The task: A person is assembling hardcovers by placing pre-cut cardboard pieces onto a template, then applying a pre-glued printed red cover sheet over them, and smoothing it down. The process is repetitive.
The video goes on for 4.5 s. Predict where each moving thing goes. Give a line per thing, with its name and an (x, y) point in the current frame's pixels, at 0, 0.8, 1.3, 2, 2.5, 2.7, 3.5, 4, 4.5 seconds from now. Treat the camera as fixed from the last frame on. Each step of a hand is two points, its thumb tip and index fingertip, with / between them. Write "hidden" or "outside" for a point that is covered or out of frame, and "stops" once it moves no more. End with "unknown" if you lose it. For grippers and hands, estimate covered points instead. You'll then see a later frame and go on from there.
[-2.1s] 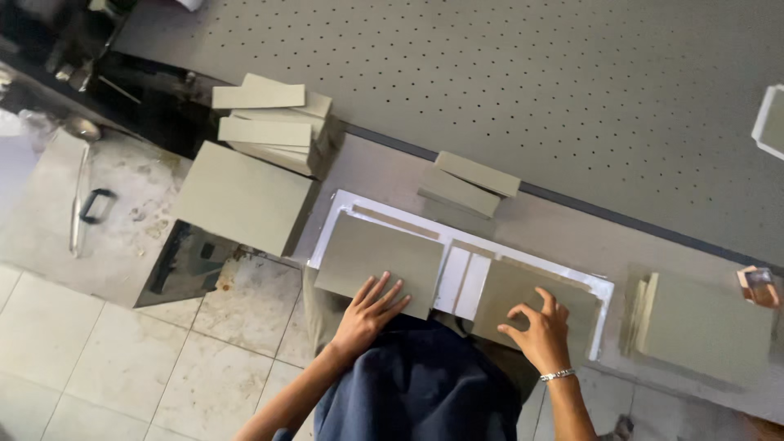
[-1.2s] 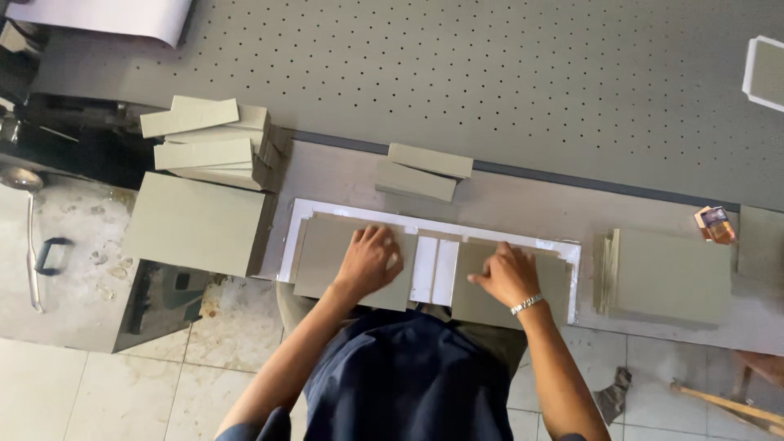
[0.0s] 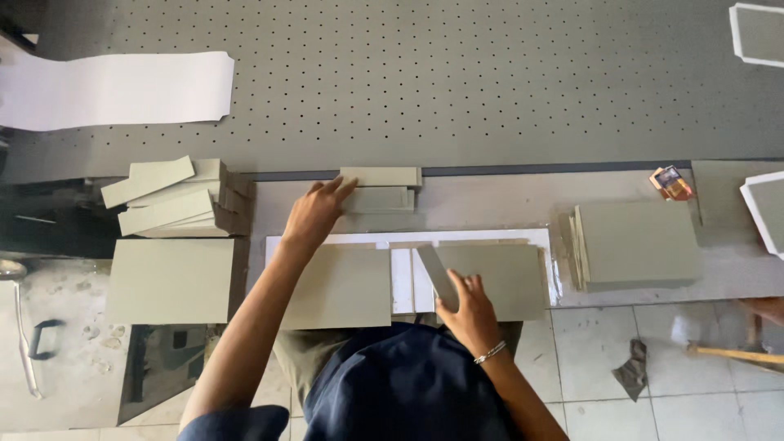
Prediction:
narrow grey cardboard strip: (437, 277) (422, 271) (419, 278) (425, 283) stops
narrow grey cardboard strip: (380, 176) (403, 269) (399, 281) (401, 283) stops
left hand: (338, 215)/(356, 181) (411, 302)/(412, 283) (403, 298)/(407, 266) (408, 300)/(405, 262) (403, 281)/(407, 261) (377, 272)/(377, 251) (410, 285)/(405, 260) (408, 285)/(403, 260) (388, 282)/(376, 256)
right hand: (442, 302)/(451, 272) (420, 299)/(427, 278) (419, 299)/(423, 258) (424, 330)/(418, 265) (409, 307)/(416, 258) (419, 280)/(421, 247) (442, 275)/(463, 236) (455, 263)/(475, 229) (483, 139)/(499, 99)

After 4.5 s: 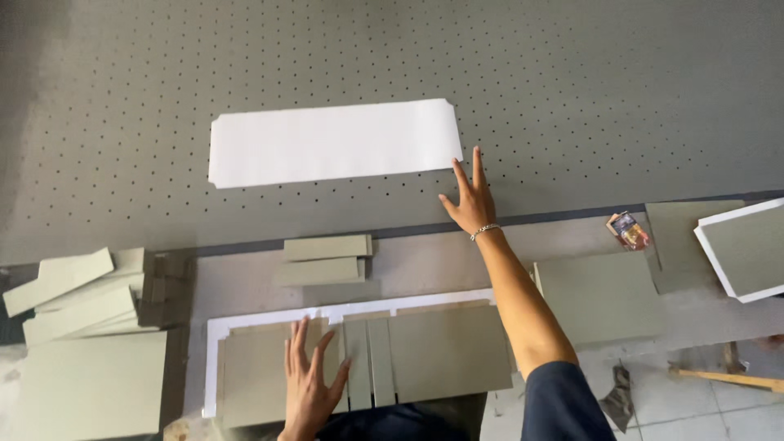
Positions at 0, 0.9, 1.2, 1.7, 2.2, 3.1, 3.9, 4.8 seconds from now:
red cover sheet with white back: (334, 143) (471, 240) (415, 297) (359, 383) (357, 376) (368, 373) (386, 363) (381, 363)
left hand: (348, 362)/(333, 334) (330, 221)/(338, 208) (222, 304)/(205, 260) (203, 400)/(179, 380) (198, 378)/(208, 362) (217, 373)/(224, 358) (236, 367)/(240, 348) (248, 371)/(241, 343)
right hand: (442, 195)/(453, 158) (624, 294)/(662, 308) (628, 294)/(636, 299) (510, 340)/(504, 325) (509, 335)/(508, 326) (509, 333)/(509, 323) (516, 326)/(515, 316) (503, 334)/(510, 315)

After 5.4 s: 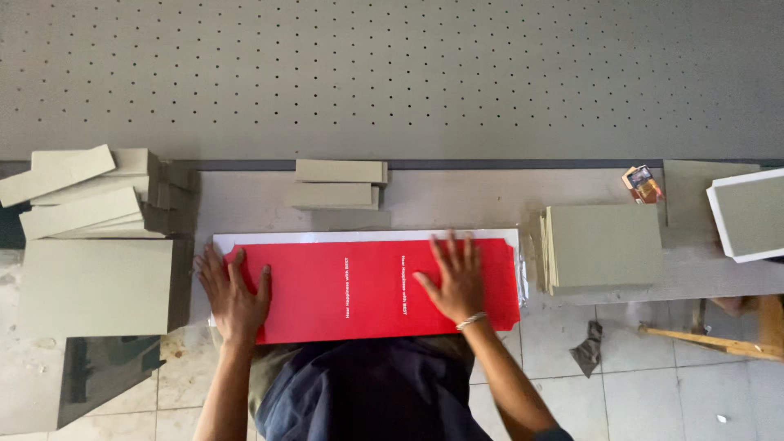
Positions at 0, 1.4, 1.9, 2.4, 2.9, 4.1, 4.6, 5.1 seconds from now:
large grey cardboard panel: hidden hidden hidden hidden (266, 229) (444, 80) stops
large grey cardboard panel: hidden hidden hidden hidden (478, 211) (492, 51) stops
narrow grey cardboard strip: hidden hidden hidden hidden (391, 212) (517, 68) stops
narrow grey cardboard strip: hidden hidden hidden hidden (363, 212) (497, 68) stops
red cover sheet with white back: (374, 289) (367, 294) (375, 293) (379, 288) (377, 213) (500, 69) stops
left hand: (269, 269)/(241, 251) (262, 271)/(236, 242) (379, 352)/(384, 307) (333, 310)/(349, 298) (212, 225)/(201, 218) (302, 290)/(294, 273) unknown
right hand: (416, 275)/(431, 237) (406, 269)/(421, 235) (390, 341)/(382, 297) (446, 305)/(425, 286) (535, 202)/(543, 194) (451, 298)/(449, 289) (582, 293)/(637, 275) (622, 297)/(613, 264)

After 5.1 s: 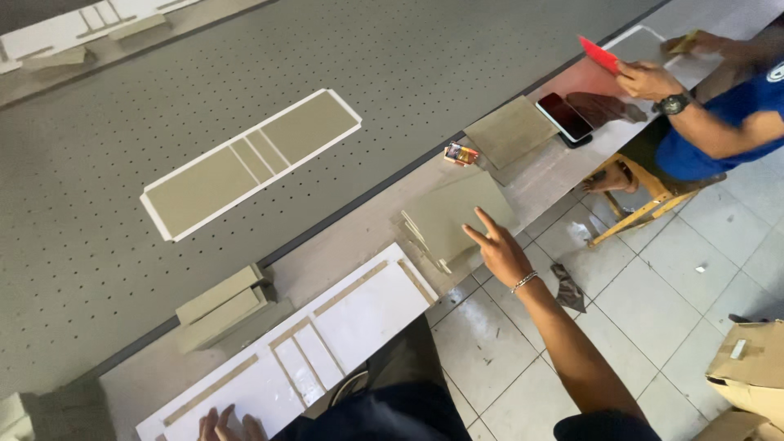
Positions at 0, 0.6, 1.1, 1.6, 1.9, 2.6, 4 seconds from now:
large grey cardboard panel: (458, 218) (405, 282) (375, 320) (372, 316) (385, 311) (376, 312) (361, 323)
large grey cardboard panel: outside outside outside outside outside outside (209, 430)
left hand: (245, 414)/(230, 409) (236, 422)/(221, 411) (235, 423)/(220, 414) outside outside outside (209, 346)/(189, 321)
right hand: (491, 243)/(463, 226) (429, 298)/(399, 307) (393, 339)/(368, 347) (396, 353)/(369, 344) (401, 347)/(380, 336) (395, 352)/(380, 340) (245, 290)/(227, 269)

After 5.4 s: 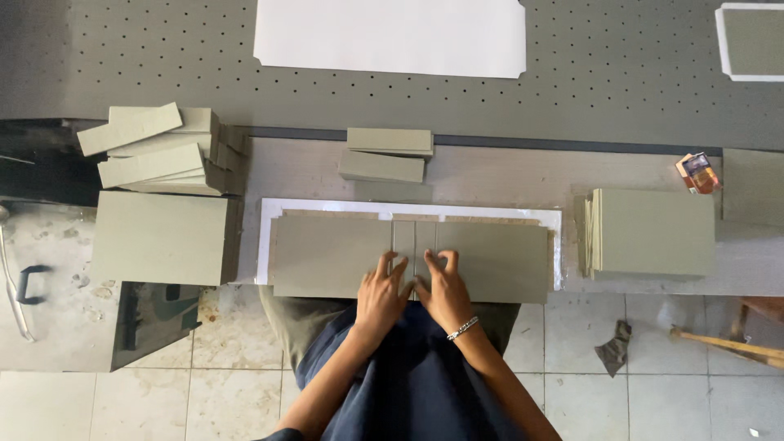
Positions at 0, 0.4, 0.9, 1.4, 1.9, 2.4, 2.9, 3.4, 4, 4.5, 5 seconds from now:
red cover sheet with white back: (390, 34) (390, 34) (390, 34) (390, 34) (390, 34) outside (593, 138) (458, 216) (412, 269) stops
left hand: (414, 284)/(406, 261) (408, 286)/(409, 241) (403, 261)/(411, 240) (392, 255)/(390, 227) (399, 260)/(384, 223) (402, 241)/(389, 208) (442, 103)/(446, 97) (243, 146)/(231, 115) (250, 237)/(260, 234) (255, 229)/(260, 219) (254, 233)/(261, 222)
right hand: (417, 282)/(427, 255) (417, 272)/(429, 232) (431, 259)/(453, 219) (484, 212)/(510, 180) (607, 107)/(650, 66) (581, 107)/(590, 79) (671, 209)/(714, 218) (646, 224)/(659, 200) (540, 245)/(544, 235) stops

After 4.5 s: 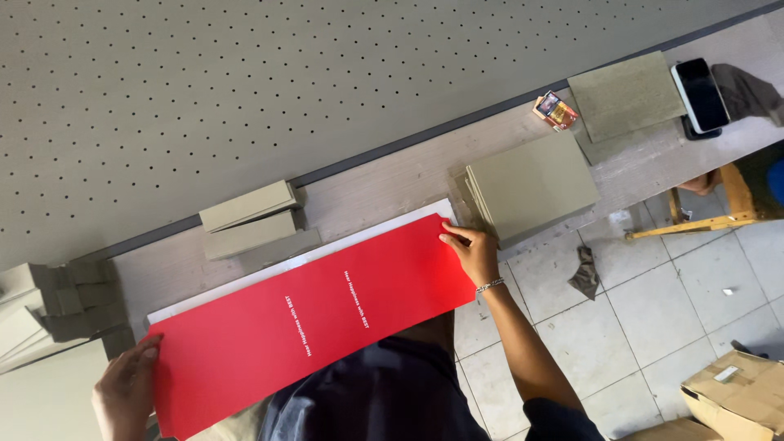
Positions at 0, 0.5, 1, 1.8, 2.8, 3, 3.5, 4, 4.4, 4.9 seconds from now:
red cover sheet with white back: (323, 316) (325, 317) (347, 302) (363, 293) (343, 302) (335, 300) (343, 297) (339, 289) (335, 288) (317, 232)
left hand: (149, 353)/(153, 340) (157, 354)/(161, 338) (174, 349)/(170, 331) (179, 341)/(183, 324) (188, 347)/(179, 326) (370, 287)/(340, 260) (230, 328)/(192, 309) (323, 350)/(342, 339) (310, 357)/(321, 337) (115, 327)/(103, 322)
right hand: (442, 236)/(444, 224) (440, 237)/(442, 225) (440, 239)/(447, 226) (454, 237)/(462, 228) (388, 257)/(404, 212) (391, 256)/(407, 210) (392, 253)/(408, 211) (367, 324)/(336, 320) (375, 307)/(350, 306) (460, 185)/(455, 176)

